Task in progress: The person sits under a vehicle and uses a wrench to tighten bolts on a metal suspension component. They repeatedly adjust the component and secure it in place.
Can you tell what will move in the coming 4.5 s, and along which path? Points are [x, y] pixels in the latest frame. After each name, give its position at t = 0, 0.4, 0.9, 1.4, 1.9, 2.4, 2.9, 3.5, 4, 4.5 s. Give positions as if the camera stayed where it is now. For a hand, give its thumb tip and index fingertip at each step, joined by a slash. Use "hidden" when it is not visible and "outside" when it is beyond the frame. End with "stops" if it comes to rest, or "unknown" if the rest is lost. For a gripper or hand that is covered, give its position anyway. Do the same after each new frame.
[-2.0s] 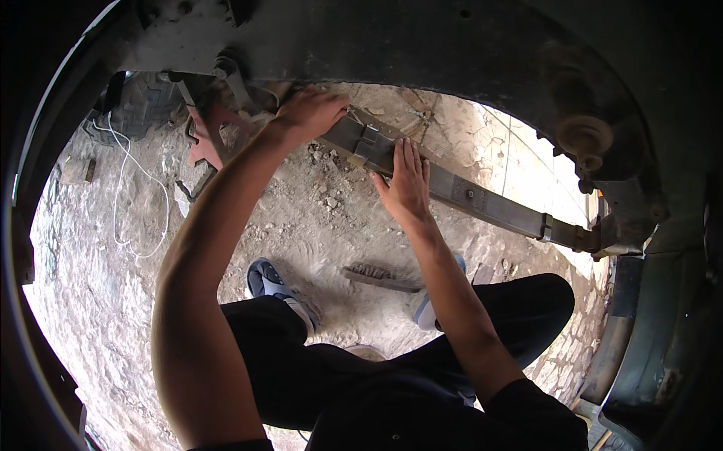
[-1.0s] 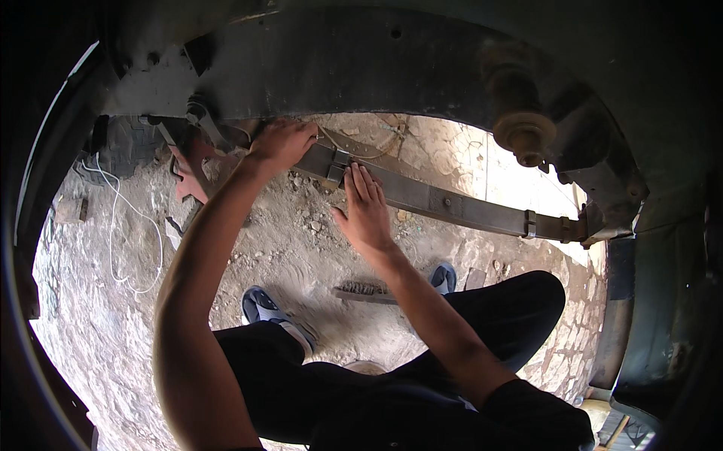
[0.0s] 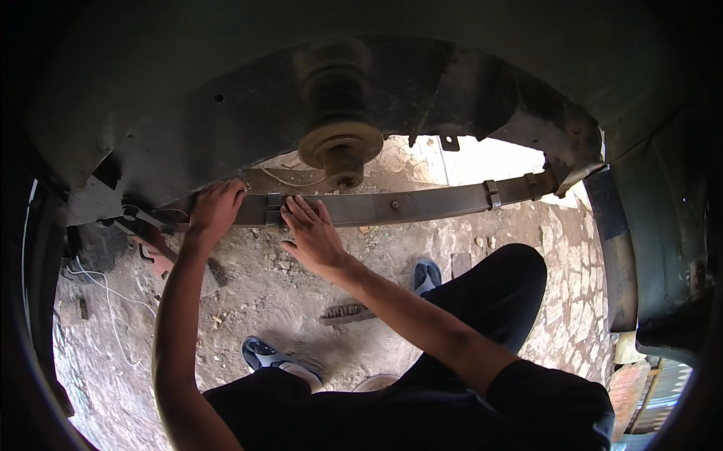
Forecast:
left hand: [241, 193]/[237, 189] [242, 194]/[237, 189] [243, 194]/[240, 188] [248, 193]/[244, 187] [249, 192]/[244, 186] [251, 190]/[246, 184] [251, 191]/[246, 184] [249, 191]/[244, 187] [250, 191]/[246, 186] [262, 190]/[261, 183]
right hand: [284, 244]/[284, 211] [278, 247]/[283, 220] [284, 251]/[287, 220] [294, 241]/[290, 207] [298, 239]/[292, 204] [296, 229]/[293, 197] [300, 232]/[292, 207] [301, 237]/[291, 213] [305, 235]/[294, 206] [297, 235]/[290, 203]

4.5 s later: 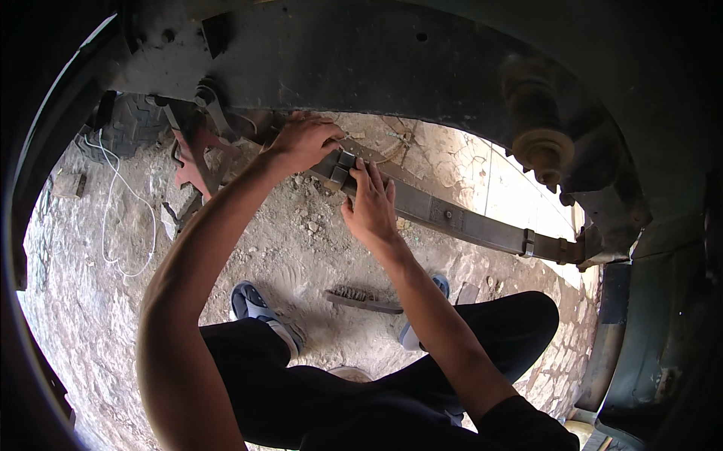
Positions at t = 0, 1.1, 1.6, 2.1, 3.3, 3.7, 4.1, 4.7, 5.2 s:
folded dark brown sandpaper: [354, 183] [356, 184] [357, 189] [361, 182] [518, 210] [552, 244] [552, 249] [545, 241] [545, 236]
small silver metal pin: hidden hidden hidden [350, 156] [509, 207] [548, 247] [537, 244] stops
left hand: [335, 145]/[336, 137] [333, 156]/[333, 152] [325, 145]/[334, 145] [337, 163]/[338, 157] [495, 219]/[492, 213] [536, 255]/[534, 247] [528, 264]/[525, 254] [530, 252]/[527, 246] [527, 255]/[522, 245]
right hand: [347, 202]/[357, 169] [349, 196]/[359, 168] [347, 206]/[361, 170] [348, 196]/[363, 161] [526, 230]/[521, 195] [556, 265]/[552, 236] [556, 267]/[552, 234] [551, 256]/[546, 227] [555, 261]/[546, 227]

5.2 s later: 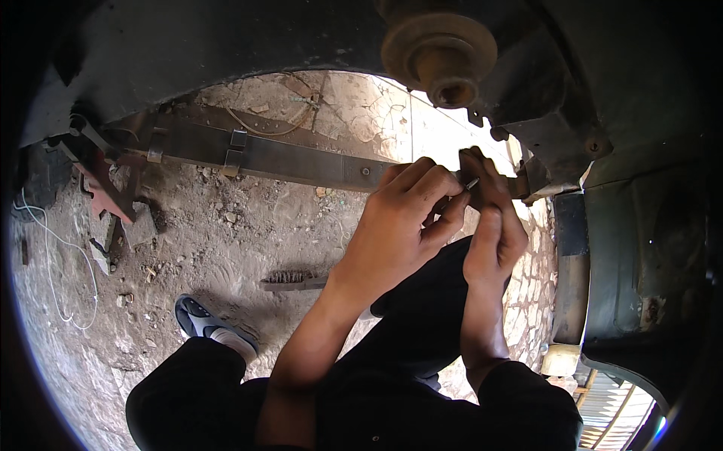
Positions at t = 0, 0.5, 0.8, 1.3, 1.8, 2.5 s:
folded dark brown sandpaper: [477, 178] [441, 185] [438, 189] [433, 205] [317, 187] hidden
small silver metal pin: [470, 185] [440, 167] [419, 160] [254, 91] [280, 90] hidden
left hand: [458, 204]/[448, 194] [434, 187]/[428, 179] [404, 169]/[402, 155] [304, 121]/[233, 43] [264, 96]/[255, 66] [303, 161]/[302, 150]
right hand: [495, 206]/[476, 167] [458, 190]/[448, 167] [459, 196]/[448, 175] [454, 208]/[442, 180] [308, 183]/[305, 171] [267, 187]/[279, 156]

